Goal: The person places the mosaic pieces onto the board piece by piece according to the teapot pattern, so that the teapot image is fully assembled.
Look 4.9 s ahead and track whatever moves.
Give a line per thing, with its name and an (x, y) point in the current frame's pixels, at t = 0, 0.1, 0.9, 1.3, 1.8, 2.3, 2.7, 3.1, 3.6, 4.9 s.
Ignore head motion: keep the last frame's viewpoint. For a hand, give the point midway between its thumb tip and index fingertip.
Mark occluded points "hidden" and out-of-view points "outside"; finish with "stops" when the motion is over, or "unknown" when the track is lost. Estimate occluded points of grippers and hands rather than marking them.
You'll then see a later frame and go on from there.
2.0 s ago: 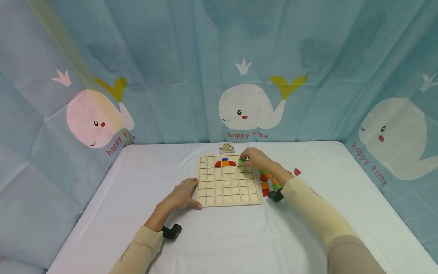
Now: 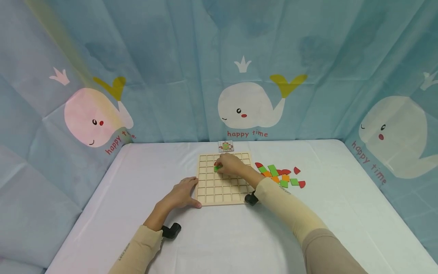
green square tile: (272, 167) (272, 167) (272, 167) (272, 167) (272, 167) (272, 167) (273, 167) (273, 166) (273, 165) (232, 165)
right hand: (212, 171) (212, 171) (227, 166) (244, 165) (260, 166) (268, 168) (271, 167) (268, 167) (268, 167) (226, 167)

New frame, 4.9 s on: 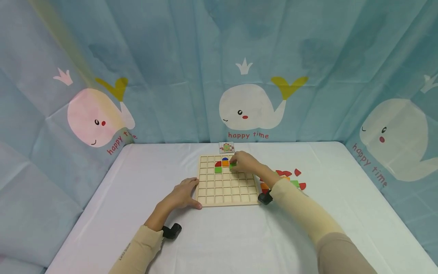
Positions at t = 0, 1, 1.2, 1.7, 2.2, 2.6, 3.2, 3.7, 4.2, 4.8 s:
green square tile: (233, 166) (225, 170) stops
green square tile: (263, 171) (263, 171) hidden hidden hidden (264, 170) (268, 169) (268, 168) (265, 165) (247, 164)
right hand: (227, 168) (220, 171) (222, 169) (241, 164) (253, 171) (259, 172) (264, 170) (264, 170) (260, 167) (243, 166)

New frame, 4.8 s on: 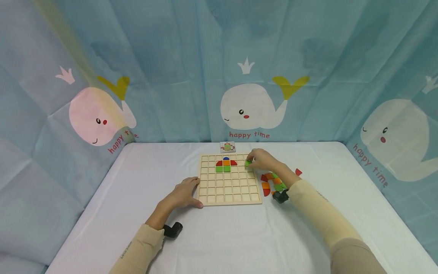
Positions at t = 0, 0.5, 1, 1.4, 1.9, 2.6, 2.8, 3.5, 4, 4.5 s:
green square tile: (248, 164) (238, 166) (233, 168) stops
right hand: (244, 165) (234, 168) (229, 170) (227, 170) (226, 169) (248, 165) (255, 168) (267, 170) stops

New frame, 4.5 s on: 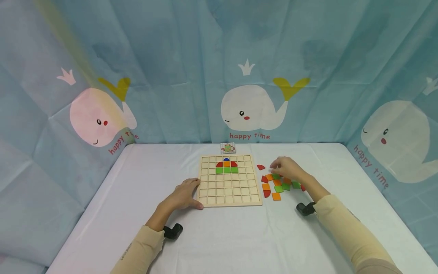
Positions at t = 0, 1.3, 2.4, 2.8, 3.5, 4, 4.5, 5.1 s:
orange square tile: (270, 177) (264, 172) (225, 174) (219, 176) stops
right hand: (267, 171) (259, 174) (220, 176) (214, 178) (214, 179) (218, 178) (238, 175) (263, 172)

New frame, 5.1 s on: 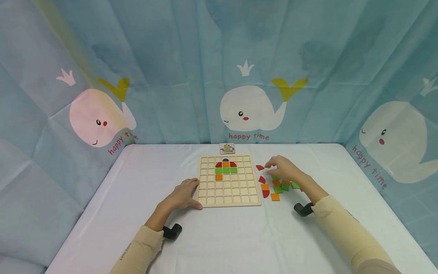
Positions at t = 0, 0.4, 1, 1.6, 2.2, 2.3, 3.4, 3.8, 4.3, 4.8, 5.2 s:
green square tile: (275, 176) (274, 176) (274, 176) (273, 176) (265, 173) (263, 173) (235, 171) (229, 175) stops
right hand: (262, 172) (268, 176) (269, 177) (269, 178) (261, 175) (258, 175) (230, 174) (223, 177) (220, 179) (220, 179) (229, 176)

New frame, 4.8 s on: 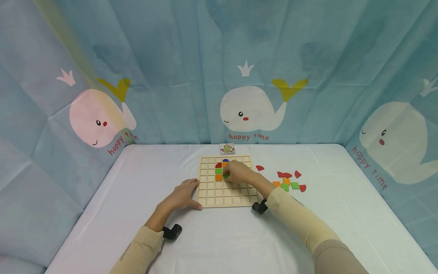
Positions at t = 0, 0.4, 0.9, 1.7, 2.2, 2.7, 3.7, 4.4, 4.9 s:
orange square tile: (286, 181) (286, 181) hidden hidden (287, 181) (286, 182) (283, 179) (273, 174) (261, 171)
right hand: (220, 179) (229, 176) (251, 176) (276, 183) (283, 183) (285, 185) (280, 182) (268, 177) (256, 173)

